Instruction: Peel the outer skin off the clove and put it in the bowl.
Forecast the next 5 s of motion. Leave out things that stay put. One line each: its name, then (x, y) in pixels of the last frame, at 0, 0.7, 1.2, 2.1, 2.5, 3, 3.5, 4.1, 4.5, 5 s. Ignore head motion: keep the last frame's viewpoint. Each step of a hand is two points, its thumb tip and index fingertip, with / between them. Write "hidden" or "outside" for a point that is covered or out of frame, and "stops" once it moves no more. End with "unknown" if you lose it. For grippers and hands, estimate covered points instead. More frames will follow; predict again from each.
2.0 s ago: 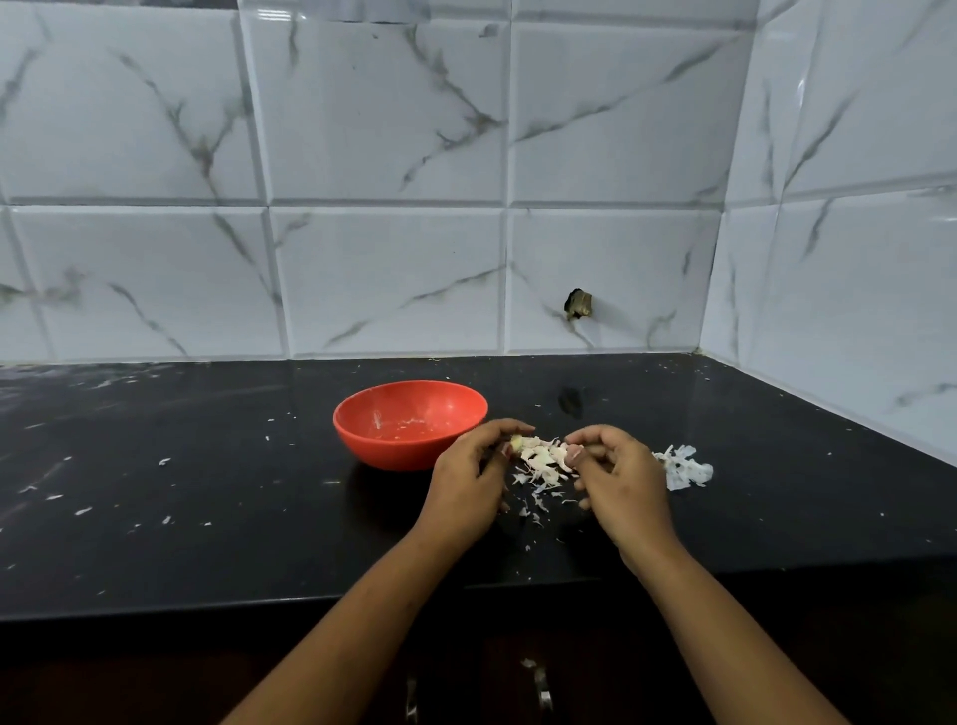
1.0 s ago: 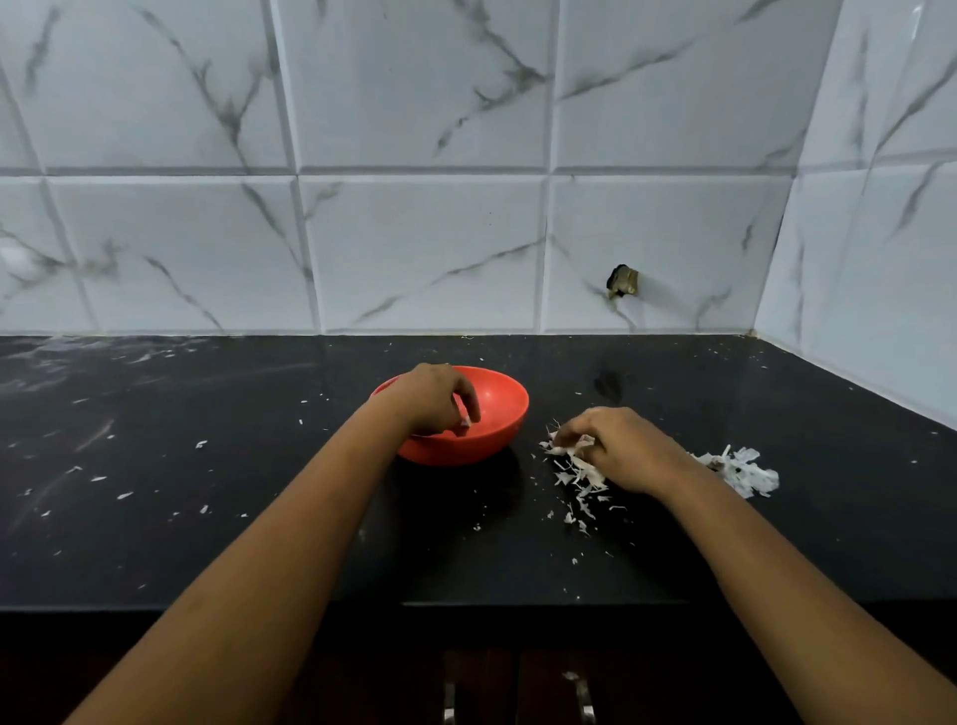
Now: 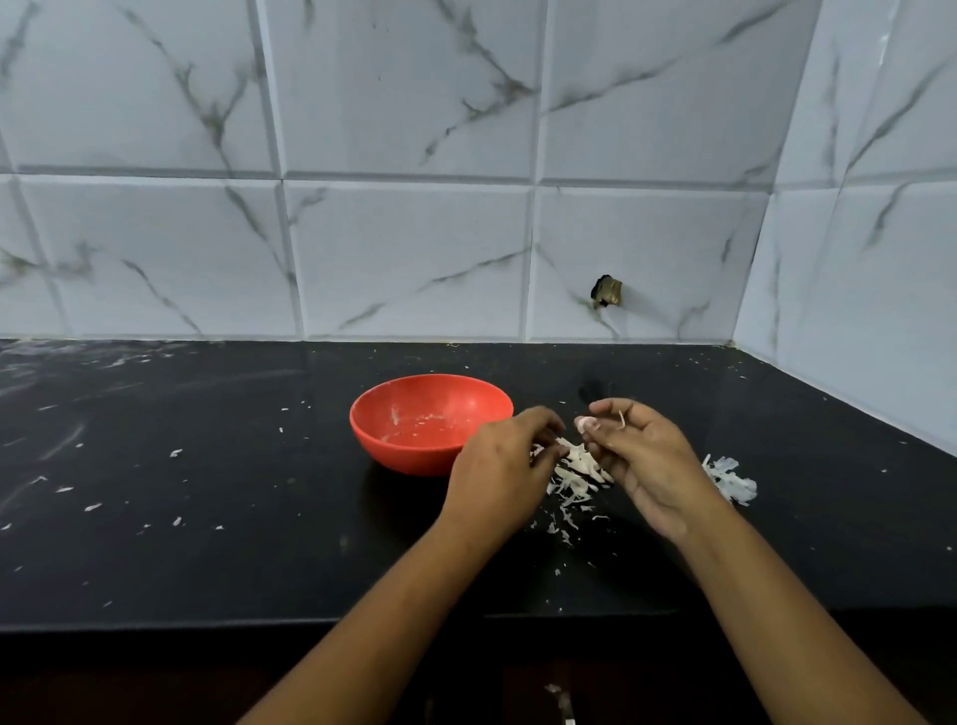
garlic clove: (585, 425) (572, 456) (557, 456) (554, 461) (557, 459) (561, 458) (526, 452) (550, 472) (558, 477) (566, 472)
left hand: (564, 445)/(566, 431) (555, 454)/(576, 414) (552, 451)/(572, 436) (548, 457)/(560, 452) (546, 457)/(559, 442) (555, 453)/(566, 456) (527, 445)/(526, 447) (543, 462)/(555, 461) (547, 473)/(560, 469) (553, 472)/(570, 468)
right hand: (583, 426)/(587, 413) (572, 462)/(569, 449) (579, 465)/(558, 451) (556, 472)/(551, 453) (568, 469)/(559, 457) (576, 454)/(566, 452) (520, 542)/(521, 519) (554, 483)/(539, 452) (561, 477)/(557, 472) (572, 470)/(566, 468)

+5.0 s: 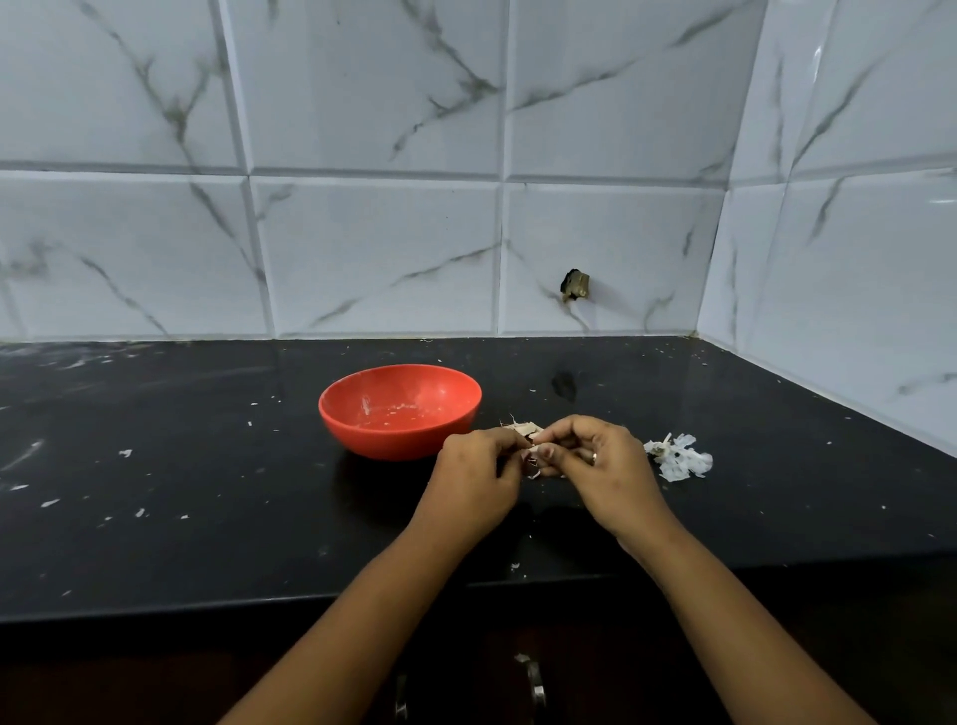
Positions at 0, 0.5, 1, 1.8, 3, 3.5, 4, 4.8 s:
garlic clove: (531, 450) (529, 452) (526, 452) (537, 438) (544, 444) (544, 447) (541, 449) (565, 435)
left hand: (519, 451)/(535, 446) (531, 451)/(528, 473) (521, 455)/(523, 484) (518, 442)/(530, 452) (528, 447)/(537, 437) (536, 448)/(537, 442) (535, 453)/(543, 443) (526, 454)/(530, 447)
right hand: (537, 447)/(530, 444) (529, 454)/(527, 448) (526, 452)/(523, 448) (545, 433)/(541, 429) (535, 458)/(536, 437) (539, 460)/(539, 442) (532, 468)/(543, 453) (566, 424)/(563, 421)

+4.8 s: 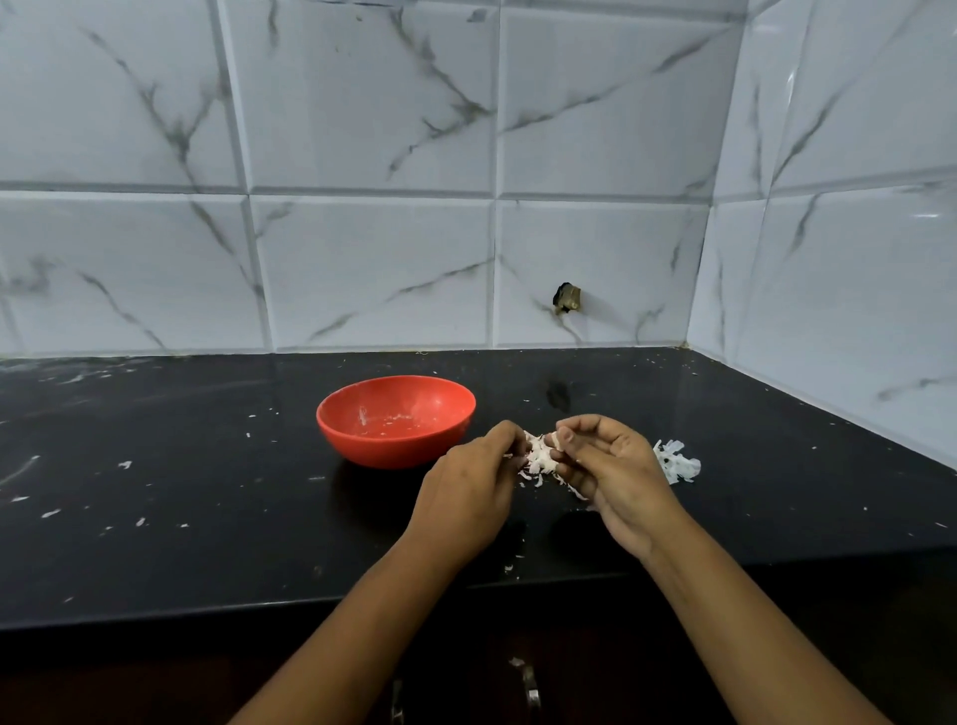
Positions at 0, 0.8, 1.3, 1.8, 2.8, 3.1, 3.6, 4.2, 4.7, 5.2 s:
garlic clove: (556, 441) (528, 451) (529, 454) (528, 457) (527, 453) (526, 456) (526, 457) (532, 444) (529, 449) (528, 454)
left hand: (518, 460)/(522, 453) (517, 454)/(524, 444) (521, 459)/(526, 451) (520, 461)/(530, 453) (517, 455)/(526, 447) (517, 461)/(524, 457) (515, 458)/(524, 461) (515, 457)/(519, 456) (515, 449)/(531, 436) (520, 456)/(522, 451)
right hand: (557, 431)/(554, 428) (528, 462)/(526, 444) (526, 467)/(535, 456) (530, 468)/(525, 453) (530, 459)/(525, 447) (527, 461)/(522, 449) (528, 460)/(521, 449) (530, 445)/(521, 431) (525, 457)/(517, 443) (528, 460)/(525, 451)

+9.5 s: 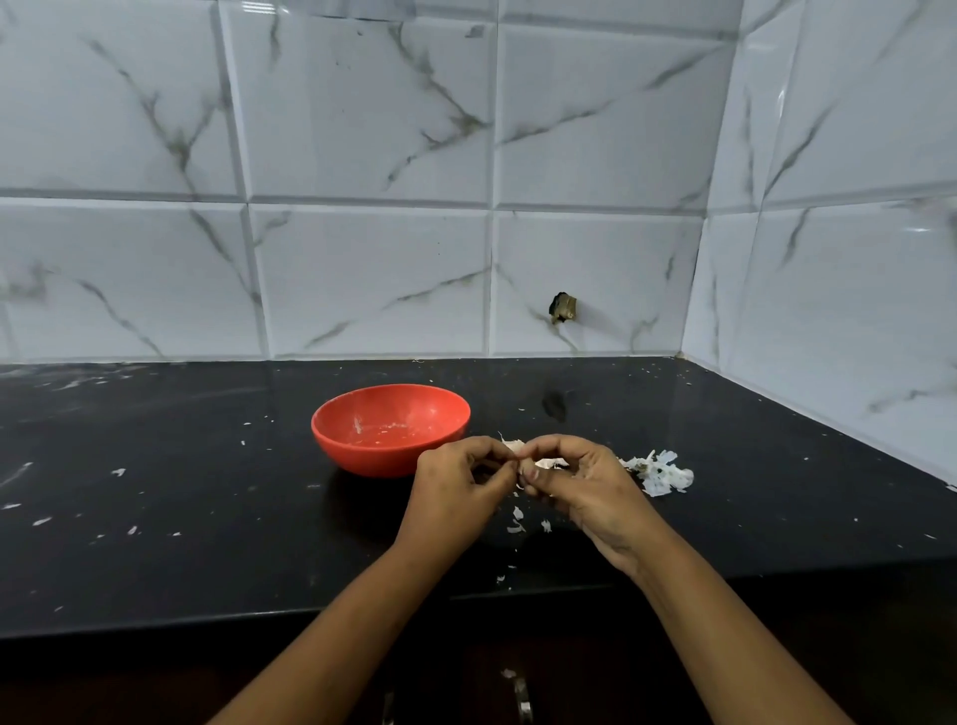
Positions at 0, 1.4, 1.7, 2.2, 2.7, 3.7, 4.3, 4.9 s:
garlic clove: (523, 465) (526, 461) (524, 464) (518, 463) (521, 471) (510, 457) (499, 449) (403, 410)
left hand: (512, 464)/(522, 465) (506, 473)/(535, 456) (517, 476)/(536, 459) (508, 472)/(528, 455) (513, 476)/(528, 463) (507, 464)/(515, 454) (494, 453)/(498, 450) (408, 418)/(403, 411)
right hand: (517, 471)/(511, 457) (523, 463)/(523, 451) (523, 467)/(520, 458) (523, 471)/(519, 464) (527, 477)/(544, 475) (541, 467)/(560, 454) (566, 469)/(541, 455) (525, 434)/(509, 435)

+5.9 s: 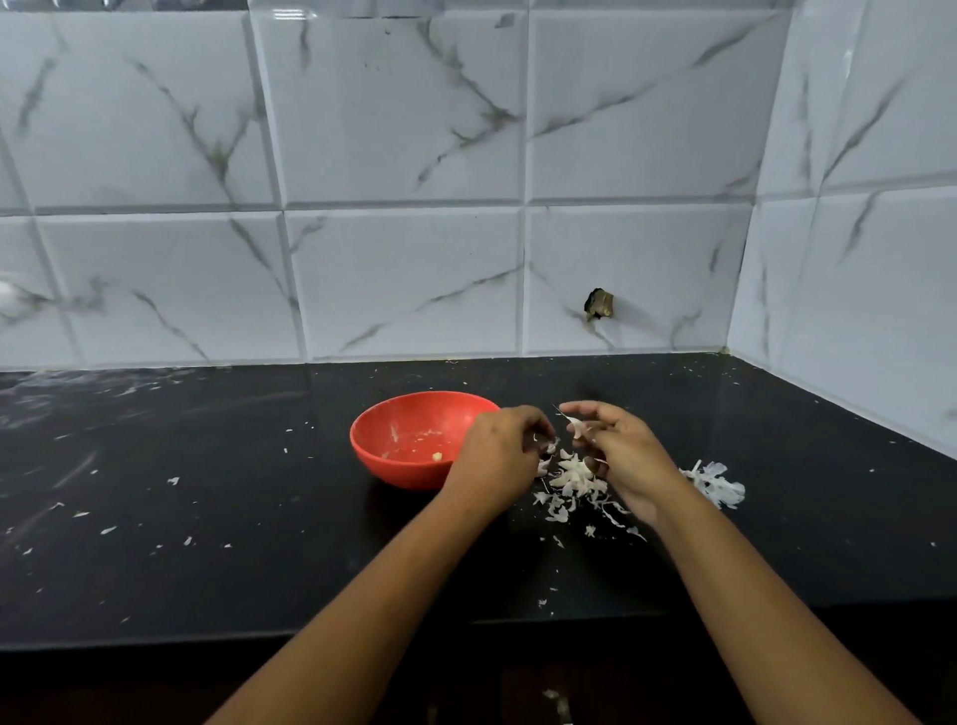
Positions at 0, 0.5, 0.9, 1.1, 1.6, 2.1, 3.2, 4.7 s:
garlic clove: (576, 428) (572, 448) (563, 448) (559, 450) (561, 455) (567, 447) (563, 455) (570, 444)
left hand: (532, 441)/(552, 433) (561, 449)/(570, 446) (556, 445)/(553, 447) (560, 445)/(551, 453) (559, 459)/(552, 465) (562, 444)/(557, 464) (560, 453)/(564, 465) (568, 482)/(559, 488)
right hand: (575, 428)/(555, 410) (572, 441)/(561, 435) (566, 440)/(560, 459) (563, 445)/(558, 466) (562, 449)/(559, 476) (573, 436)/(561, 462) (568, 444)/(558, 472) (574, 444)/(562, 434)

